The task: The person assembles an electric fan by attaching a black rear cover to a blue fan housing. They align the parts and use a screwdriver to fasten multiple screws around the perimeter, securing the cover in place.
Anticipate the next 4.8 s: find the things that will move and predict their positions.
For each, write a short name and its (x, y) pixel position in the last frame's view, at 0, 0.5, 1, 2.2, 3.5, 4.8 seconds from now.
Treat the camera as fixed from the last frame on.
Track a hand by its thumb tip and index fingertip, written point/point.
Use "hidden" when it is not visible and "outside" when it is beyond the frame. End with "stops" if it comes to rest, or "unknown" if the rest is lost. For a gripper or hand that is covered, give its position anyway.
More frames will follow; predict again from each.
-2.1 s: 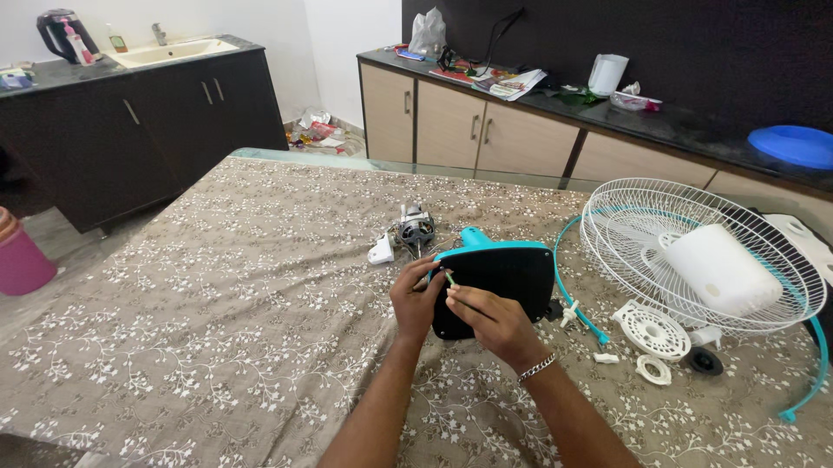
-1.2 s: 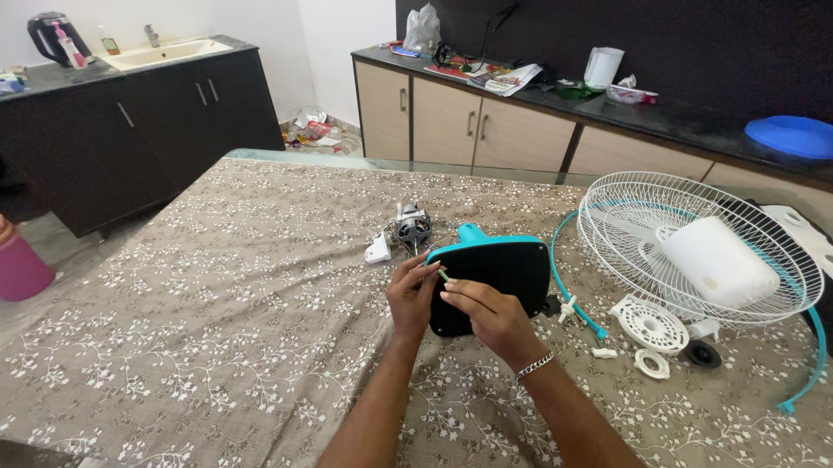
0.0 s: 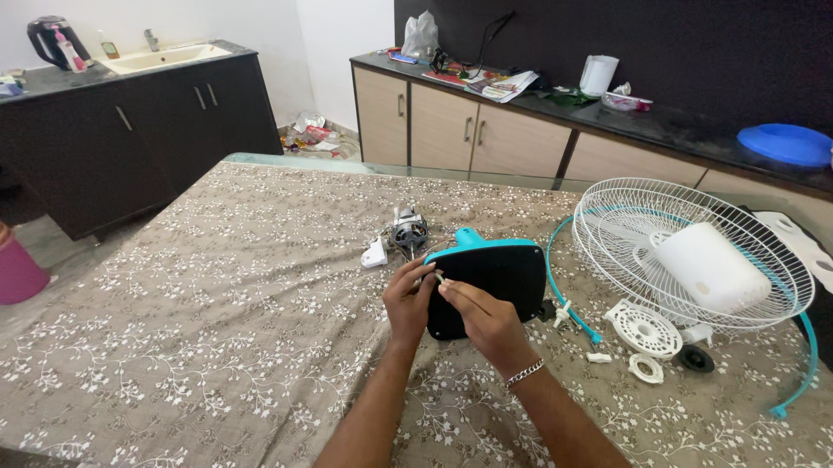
turquoise fan base with black cover: (484, 281) (482, 278) (479, 279) (347, 314) (277, 323) (277, 323)
green screwdriver: (445, 285) (457, 289) (467, 303) (551, 335) (585, 411) (585, 411)
left hand: (431, 274)/(430, 263) (428, 272)/(430, 262) (451, 301)/(433, 265) (270, 300)/(295, 286) (152, 250)/(151, 248) (412, 235)/(406, 248)
right hand: (460, 302)/(444, 286) (454, 296)/(464, 287) (467, 314)/(473, 302) (542, 338)/(545, 319) (536, 372)/(539, 349) (517, 374)/(515, 357)

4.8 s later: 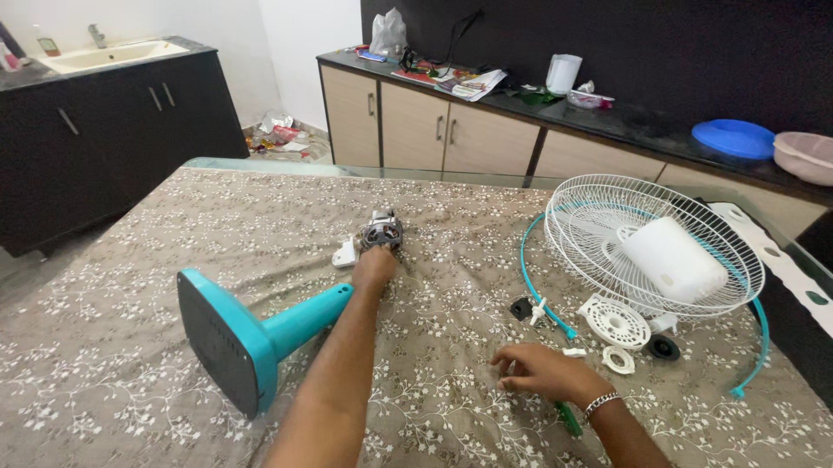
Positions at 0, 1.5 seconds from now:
metal fan motor: (383, 233) (465, 345)
white plastic motor bracket: (345, 255) (435, 311)
left hand: (388, 245)/(382, 258) (439, 351)/(432, 338)
right hand: (499, 386)/(496, 368) (462, 388)/(457, 323)

